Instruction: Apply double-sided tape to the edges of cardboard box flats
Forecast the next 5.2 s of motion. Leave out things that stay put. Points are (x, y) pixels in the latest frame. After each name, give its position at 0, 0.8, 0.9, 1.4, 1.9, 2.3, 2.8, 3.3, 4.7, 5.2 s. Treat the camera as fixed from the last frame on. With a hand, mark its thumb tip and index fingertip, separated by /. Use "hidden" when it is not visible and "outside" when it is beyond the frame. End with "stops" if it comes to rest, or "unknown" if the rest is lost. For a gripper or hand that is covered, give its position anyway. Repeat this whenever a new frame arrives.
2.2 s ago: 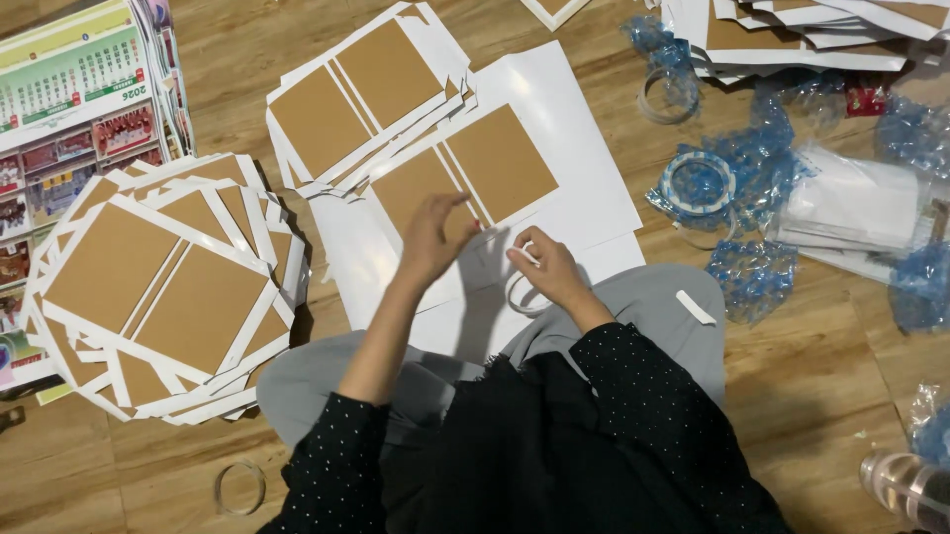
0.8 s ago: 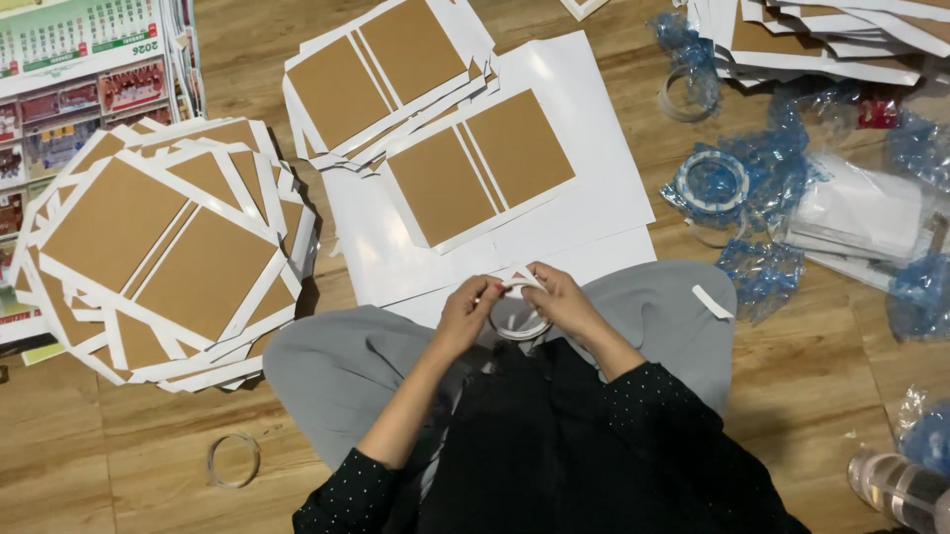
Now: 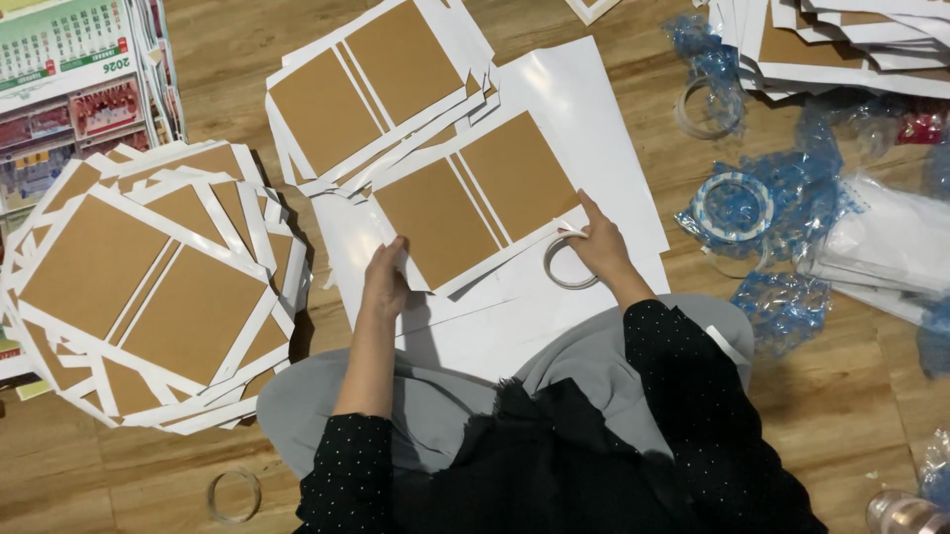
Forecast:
white double-sided tape roll: (572, 261) (574, 277) (573, 277) (571, 278) (567, 262) (567, 257) (580, 257) (558, 292) (503, 304) (495, 305)
brown and white cardboard flat: (478, 200) (113, 268) (137, 292) stops
brown and white cardboard flat: (365, 88) (365, 88) (365, 88) (365, 88) (363, 87) (365, 84) (470, 173) (487, 204) stops
left hand: (407, 222)/(394, 226) (92, 364)/(27, 422) (116, 371)/(34, 433) (356, 192)/(337, 166) (374, 158)/(355, 129) (366, 144)/(367, 145) (493, 227)/(496, 221) (548, 282)/(537, 265) (434, 292)/(433, 284) (433, 296)/(432, 287)
right hand: (560, 234)/(580, 193) (568, 253)/(575, 229) (569, 256)/(573, 230) (560, 255)/(570, 225) (561, 237)/(564, 229) (563, 236)/(564, 227) (581, 232)/(583, 224) (553, 285)/(553, 274) (465, 289)/(472, 285) (457, 287)/(467, 287)

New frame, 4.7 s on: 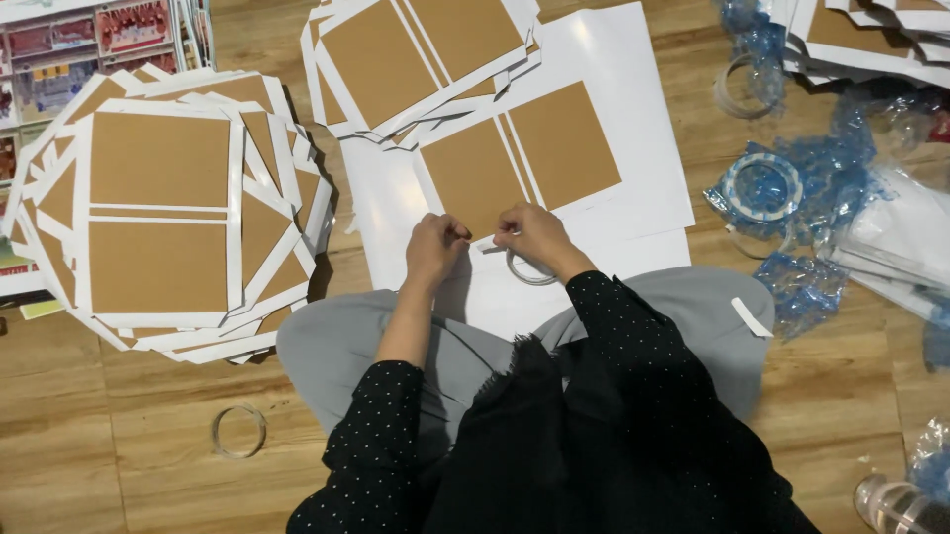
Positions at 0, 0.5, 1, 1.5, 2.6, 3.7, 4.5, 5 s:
white double-sided tape roll: (531, 261) (523, 262) (522, 263) (520, 265) (586, 227) (667, 196) stops
right hand: (496, 242)/(502, 238) (487, 239)/(496, 241) (489, 239)/(497, 241) (492, 240)/(496, 242) (541, 217)/(552, 208) (632, 180)/(637, 178) stops

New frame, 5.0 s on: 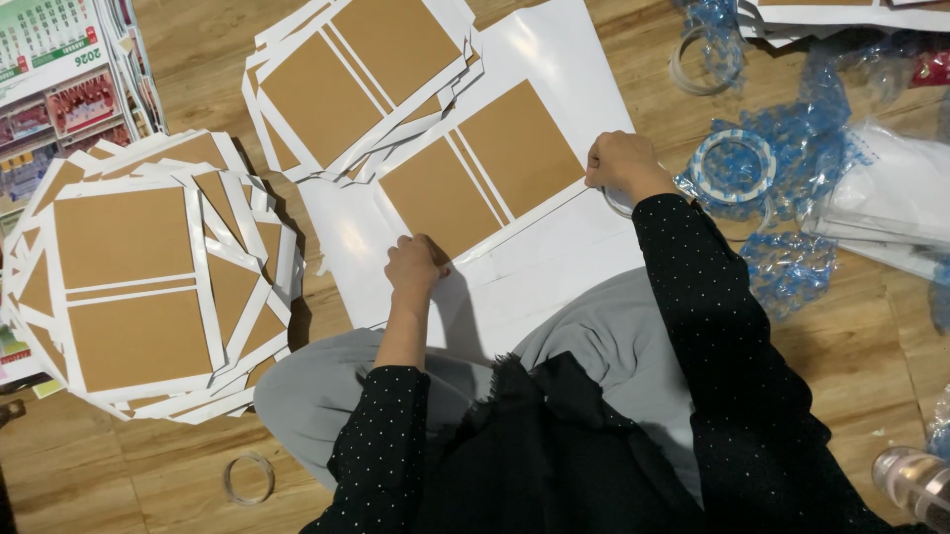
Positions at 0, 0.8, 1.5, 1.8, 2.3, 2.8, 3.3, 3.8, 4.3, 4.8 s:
white double-sided tape roll: (628, 191) (628, 191) (639, 184) (622, 203) (614, 222) (601, 236) (612, 238) (597, 257) (591, 248) (587, 250)
brown and white cardboard flat: (479, 177) (479, 177) (479, 177) (476, 184) (474, 190) (472, 188) (472, 188) (472, 188) (475, 190) (470, 196)
left hand: (444, 274)/(422, 252) (443, 274)/(424, 255) (484, 272)/(485, 230) (507, 287)/(491, 249) (500, 277)/(494, 253) (548, 240)/(563, 208) (555, 242)/(564, 209) (434, 266)/(420, 256) (415, 278)/(415, 276) (439, 253)/(433, 258)
right hand: (596, 178)/(591, 172) (595, 177)/(593, 174) (593, 167)/(595, 170) (590, 183)/(593, 184) (589, 204)/(588, 202) (574, 195)/(590, 202) (625, 184)/(627, 185) (580, 185)/(590, 204) (564, 197)/(583, 183) (564, 215)/(573, 198)

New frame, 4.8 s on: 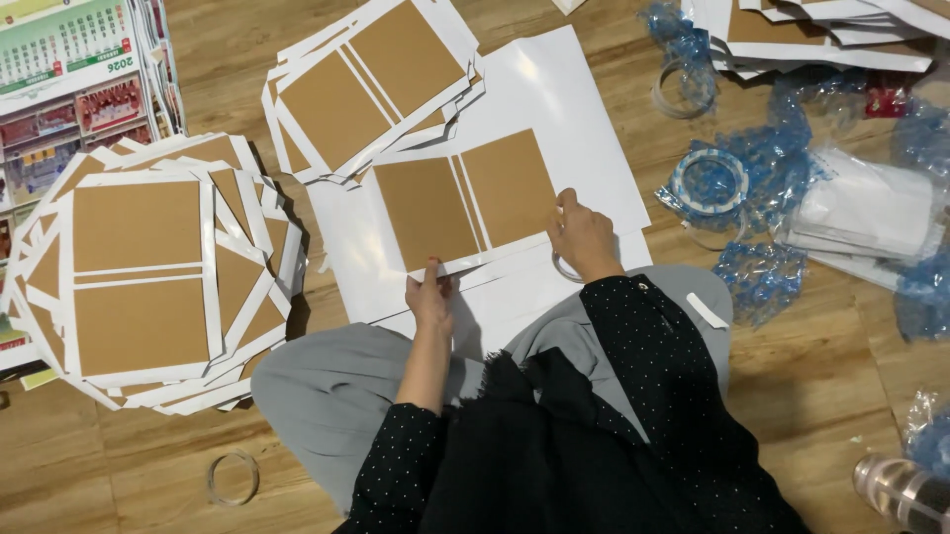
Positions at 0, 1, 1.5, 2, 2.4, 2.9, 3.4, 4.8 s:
white double-sided tape roll: (577, 257) (528, 355) (572, 460) (504, 365) (520, 354) (544, 304) (515, 283) (484, 291)
brown and white cardboard flat: (469, 203) (454, 207) (454, 207) (454, 207) (454, 207) (449, 196) (447, 173) (447, 173)
left hand: (437, 257)/(432, 262) (529, 345)/(523, 352) (579, 464)/(576, 459) (510, 364)/(486, 335) (492, 335)/(486, 335) (426, 282)/(411, 287) (437, 260)/(432, 248) (442, 270)/(443, 262)
right hand: (556, 223)/(564, 208) (572, 330)/(535, 312) (584, 382)/(509, 355) (506, 360)/(500, 343) (497, 341)/(498, 333) (521, 254)/(540, 238) (492, 257)/(495, 253) (455, 268)/(460, 264)

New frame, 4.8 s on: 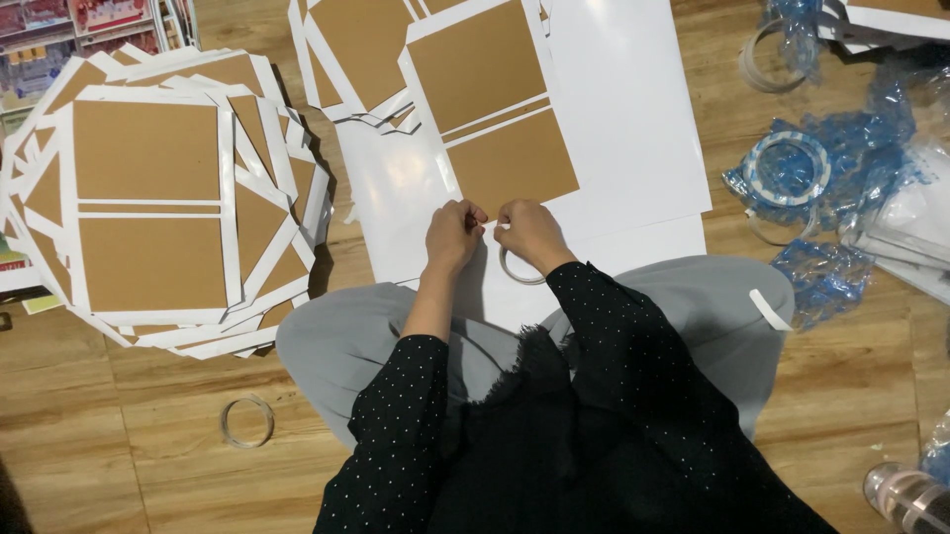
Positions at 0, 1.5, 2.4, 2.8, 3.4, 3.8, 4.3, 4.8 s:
white double-sided tape roll: (524, 258) (601, 220) (615, 225) (615, 226) (613, 225) (618, 223) (607, 230) (587, 244)
left hand: (480, 230)/(481, 222) (490, 231)/(481, 219) (487, 233)/(479, 222) (489, 234)/(481, 223) (487, 232)/(481, 222) (515, 235)/(526, 210) (543, 229)/(568, 202) (537, 234)/(560, 202)
right hand: (497, 231)/(501, 227) (566, 208)/(572, 202) (589, 201)/(589, 200) (583, 199)/(586, 200) (588, 199)/(587, 195) (584, 195)/(585, 194) (585, 193)/(584, 198) (595, 201)/(599, 201)

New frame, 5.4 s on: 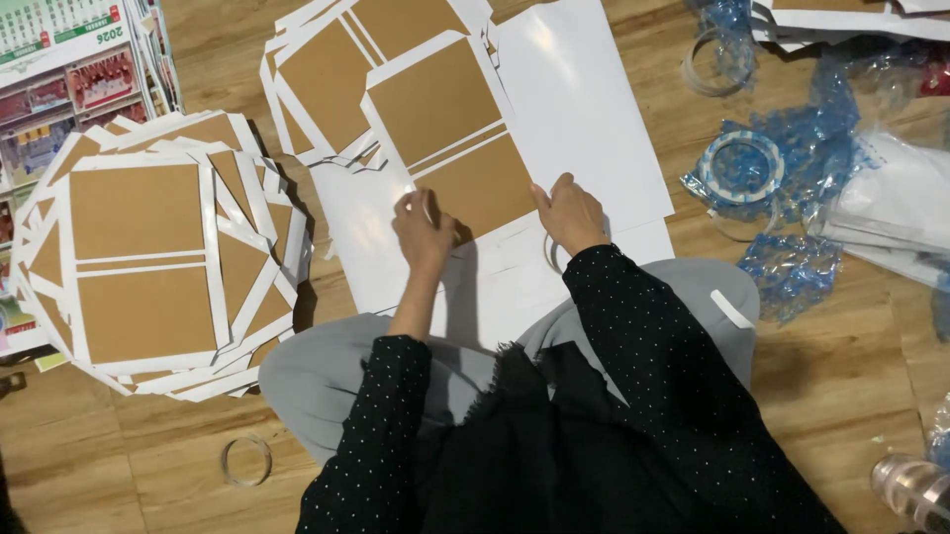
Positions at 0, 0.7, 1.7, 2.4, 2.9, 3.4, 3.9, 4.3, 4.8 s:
white double-sided tape roll: (567, 252) (589, 274) (553, 337) (515, 300) (514, 296) (547, 302) (559, 252) (477, 262) (468, 266)
brown and white cardboard flat: (456, 151) (481, 148) stops
left hand: (444, 221)/(422, 192) (442, 161)/(414, 121) (537, 300)/(542, 317) (492, 282)/(497, 280) (497, 288)/(484, 266) (492, 291)/(480, 267) (416, 237)/(405, 215) (426, 243)/(412, 216) (426, 245)/(413, 216)
right hand: (536, 186)/(557, 199) (537, 233)/(552, 236) (569, 267)/(553, 281) (505, 289)/(499, 272) (501, 287)/(496, 284) (522, 282)/(526, 278) (537, 222)/(537, 220) (449, 239)/(450, 238) (442, 237)/(445, 239)

